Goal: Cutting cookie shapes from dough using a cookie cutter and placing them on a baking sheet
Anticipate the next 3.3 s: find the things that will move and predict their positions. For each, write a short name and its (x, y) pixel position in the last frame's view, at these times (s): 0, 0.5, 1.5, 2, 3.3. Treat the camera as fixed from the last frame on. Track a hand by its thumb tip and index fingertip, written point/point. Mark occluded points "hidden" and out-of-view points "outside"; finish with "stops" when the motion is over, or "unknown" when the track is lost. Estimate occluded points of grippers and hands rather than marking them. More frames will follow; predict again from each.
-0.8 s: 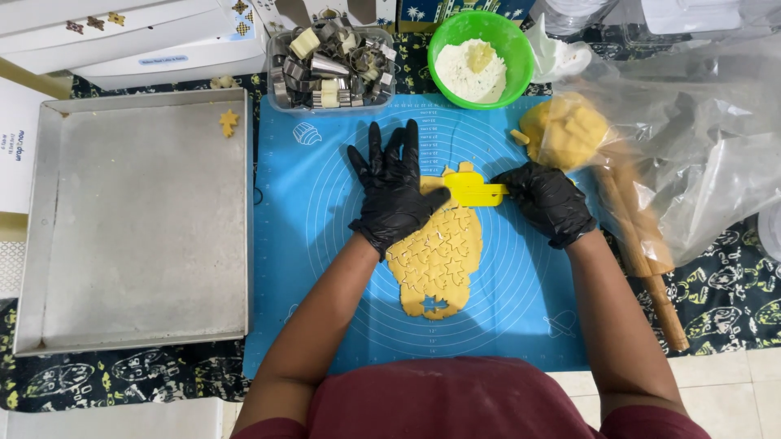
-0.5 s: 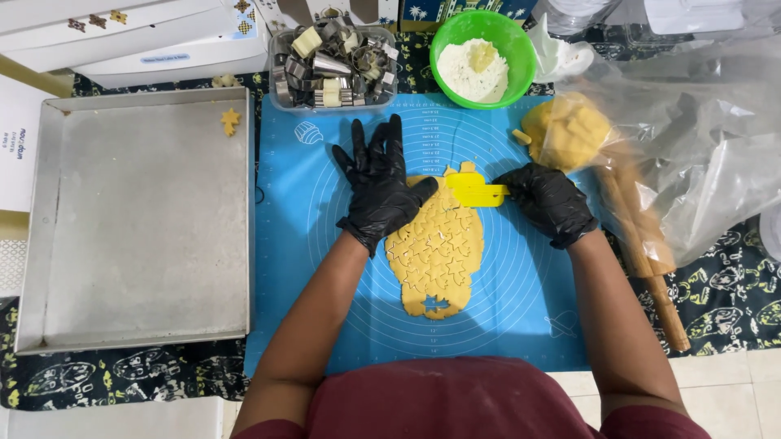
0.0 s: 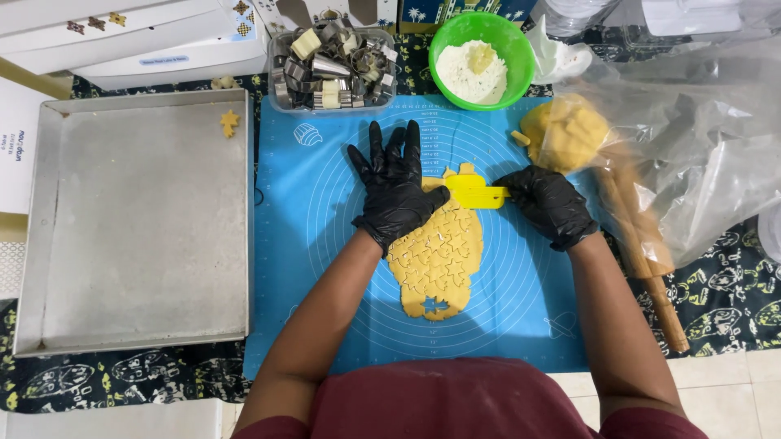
yellow plastic scraper: (475, 191) (473, 189) (477, 191) (477, 174) (477, 149)
leaf-shaped dough cutout: (449, 202) (449, 202) (451, 196) (450, 174) (438, 157)
left hand: (453, 188)/(413, 123) (436, 175)/(393, 116) (450, 167)/(398, 113) (387, 168)/(401, 142) (393, 152)/(432, 145)
right hand: (508, 193)/(502, 184) (512, 195)/(502, 184) (511, 194)/(508, 181) (524, 184)/(508, 174) (517, 179)/(504, 173)

